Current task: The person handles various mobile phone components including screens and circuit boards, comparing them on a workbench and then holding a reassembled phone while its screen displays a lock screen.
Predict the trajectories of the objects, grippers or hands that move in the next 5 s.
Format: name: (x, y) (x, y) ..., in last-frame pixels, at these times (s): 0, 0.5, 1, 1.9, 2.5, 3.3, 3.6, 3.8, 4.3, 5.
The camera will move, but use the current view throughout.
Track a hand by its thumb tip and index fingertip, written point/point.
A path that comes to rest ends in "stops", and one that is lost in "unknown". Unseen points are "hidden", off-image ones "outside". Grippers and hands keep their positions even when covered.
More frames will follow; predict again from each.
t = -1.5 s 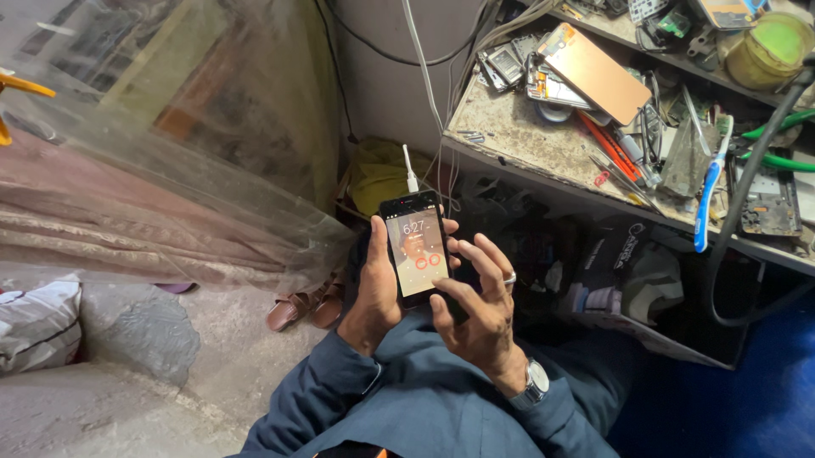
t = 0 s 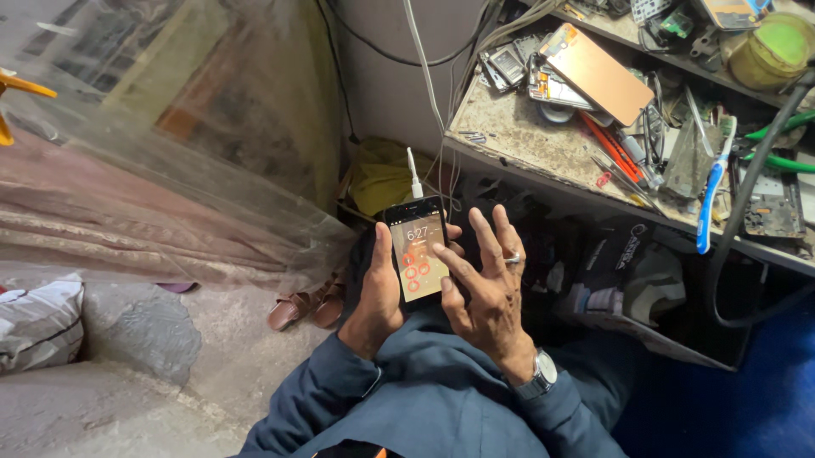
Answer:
right hand: (446, 277)/(438, 245) (460, 281)/(457, 256) (442, 285)/(438, 246) (453, 285)/(454, 247) (451, 287)/(445, 249) (439, 288)/(434, 249) (438, 289)/(431, 250) (436, 290)/(428, 251) (444, 294)/(437, 261) (437, 309)/(427, 277)

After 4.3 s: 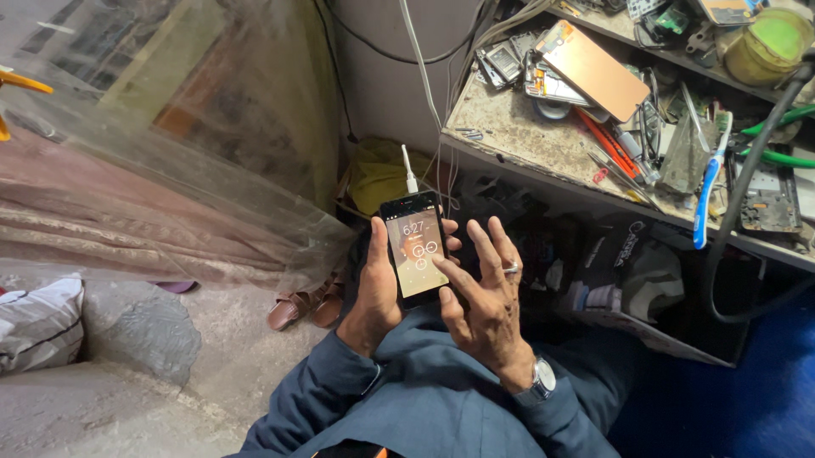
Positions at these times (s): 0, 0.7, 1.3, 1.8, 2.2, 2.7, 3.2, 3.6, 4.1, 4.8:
right hand: (443, 292)/(436, 259) (436, 306)/(426, 275) (473, 297)/(470, 291) (424, 294)/(430, 248) (425, 292)/(428, 247) (422, 291)/(424, 247) (415, 295)/(416, 250) (422, 292)/(421, 249) (423, 298)/(421, 260) (422, 311)/(417, 277)

